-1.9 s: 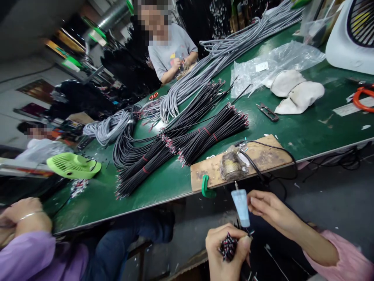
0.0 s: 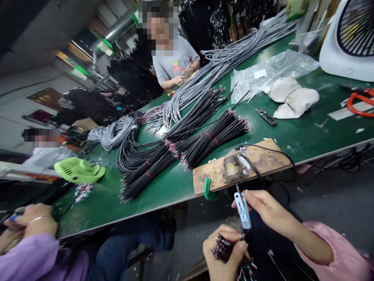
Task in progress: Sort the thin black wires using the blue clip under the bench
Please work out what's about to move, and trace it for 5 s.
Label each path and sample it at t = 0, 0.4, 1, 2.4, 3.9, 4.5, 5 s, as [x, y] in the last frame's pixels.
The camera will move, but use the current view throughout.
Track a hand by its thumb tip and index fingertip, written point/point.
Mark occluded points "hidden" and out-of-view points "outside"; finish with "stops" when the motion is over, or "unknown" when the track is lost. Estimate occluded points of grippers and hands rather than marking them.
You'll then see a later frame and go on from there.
bundle of thin black wires: [223, 248] [228, 242] [235, 247] [237, 253] [241, 247] [235, 250] [235, 251]
left hand: [245, 239]/[242, 243] [249, 234]/[246, 236] [249, 236]/[249, 247] [253, 246]/[254, 253] [255, 238]/[248, 240] [248, 240]/[248, 249] [250, 237]/[252, 250]
right hand: [242, 192]/[245, 216] [239, 193]/[238, 212] [256, 220]/[260, 226] [252, 230]/[255, 238] [246, 229]/[251, 240] [252, 227]/[248, 232] [252, 226]/[252, 235]

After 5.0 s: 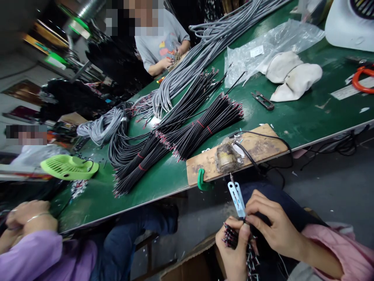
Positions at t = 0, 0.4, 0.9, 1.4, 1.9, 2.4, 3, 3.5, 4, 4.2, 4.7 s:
bundle of thin black wires: [230, 237] [232, 236] [230, 236] [234, 240] [223, 240] [226, 240] [242, 235] [236, 237] [236, 238] [237, 238] [227, 248]
left hand: [245, 223]/[247, 234] [247, 223]/[248, 236] [246, 225]/[248, 235] [253, 230]/[254, 236] [243, 224]/[243, 227] [245, 225]/[247, 230] [258, 227]/[254, 229] [246, 228]/[245, 231] [247, 228]/[249, 238] [250, 227]/[251, 242] [249, 234]/[246, 240]
right hand: [247, 214]/[247, 222] [249, 215]/[247, 222] [247, 215]/[244, 221] [250, 221]/[251, 227] [230, 184]/[229, 202] [251, 191]/[248, 204] [245, 229]/[247, 230] [249, 218]/[250, 225] [251, 217]/[248, 223] [251, 218]/[251, 226] [235, 192]/[242, 205]

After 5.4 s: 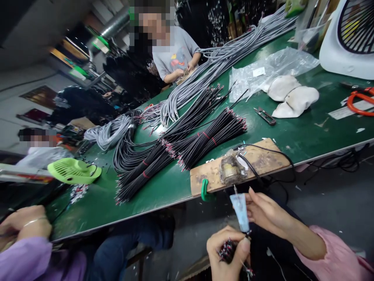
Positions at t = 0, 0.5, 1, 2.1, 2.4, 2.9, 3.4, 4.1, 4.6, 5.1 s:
bundle of thin black wires: [228, 251] [244, 254] [234, 259] [225, 258] [225, 248] [229, 257] [230, 255] [229, 257] [229, 258] [229, 263]
left hand: [245, 239]/[245, 245] [257, 248]/[248, 243] [246, 246]/[251, 260] [244, 242]/[243, 245] [245, 233]/[245, 237] [249, 242]/[252, 251] [243, 240]/[246, 255] [244, 243]/[245, 252] [240, 242]/[248, 258] [247, 249]/[246, 252]
right hand: [247, 189]/[240, 211] [248, 236]/[253, 246] [253, 233]/[249, 238] [238, 199]/[231, 216] [239, 199]/[236, 217] [245, 214]/[245, 220] [247, 228]/[249, 238] [250, 233]/[253, 244] [243, 233]/[247, 241] [246, 210]/[245, 223]

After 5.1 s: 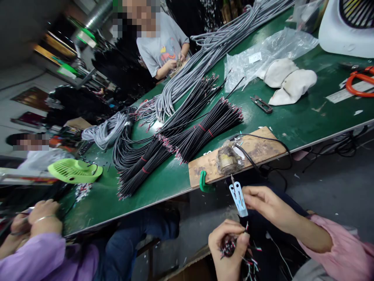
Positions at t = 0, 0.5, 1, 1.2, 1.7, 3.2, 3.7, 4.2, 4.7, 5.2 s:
bundle of thin black wires: [228, 246] [229, 238] [235, 240] [242, 239] [235, 247] [231, 235] [231, 242] stops
left hand: [245, 233]/[244, 236] [245, 222]/[243, 225] [247, 227]/[247, 232] [254, 231]/[247, 226] [251, 236]/[251, 242] unknown
right hand: [243, 197]/[243, 209] [237, 186]/[234, 203] [249, 216]/[251, 217] [244, 225]/[246, 230] [245, 217]/[246, 225] [250, 234]/[254, 245] [246, 216]/[252, 227] [251, 220]/[245, 221] [250, 222]/[243, 222] [245, 219]/[251, 228]

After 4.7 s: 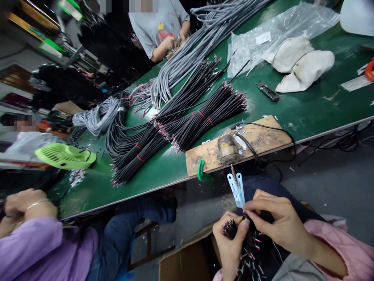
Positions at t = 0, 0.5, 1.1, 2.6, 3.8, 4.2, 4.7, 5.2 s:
bundle of thin black wires: [230, 229] [228, 229] [224, 223] [225, 225] [219, 233] [223, 226] [230, 231] [228, 225]
left hand: [245, 218]/[246, 231] [244, 219]/[247, 229] [244, 211]/[242, 214] [237, 213]/[241, 225] [241, 219]/[239, 219] [244, 214]/[243, 214] [244, 219]/[242, 224] [240, 219]/[240, 229]
right hand: [249, 213]/[242, 212] [244, 209]/[249, 218] [239, 177]/[231, 194] [246, 207]/[244, 215] [235, 176]/[229, 194] [238, 174]/[230, 196] [244, 201]/[243, 205] [240, 208]/[249, 219]

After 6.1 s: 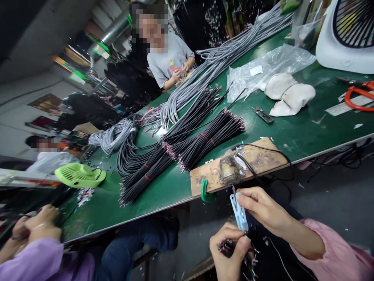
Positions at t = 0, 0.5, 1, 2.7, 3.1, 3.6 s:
bundle of thin black wires: [227, 247] [227, 254] [235, 250] [232, 250] [226, 265] [228, 250]
left hand: [247, 239]/[246, 241] [245, 243]/[247, 252] [250, 239]/[247, 250] [248, 241]/[250, 250] [247, 251]/[248, 254] [246, 240]/[249, 241]
right hand: [235, 197]/[241, 213] [247, 203]/[245, 210] [241, 229]/[246, 239] [242, 230]/[251, 240] [238, 197]/[247, 210] [241, 188]/[234, 209]

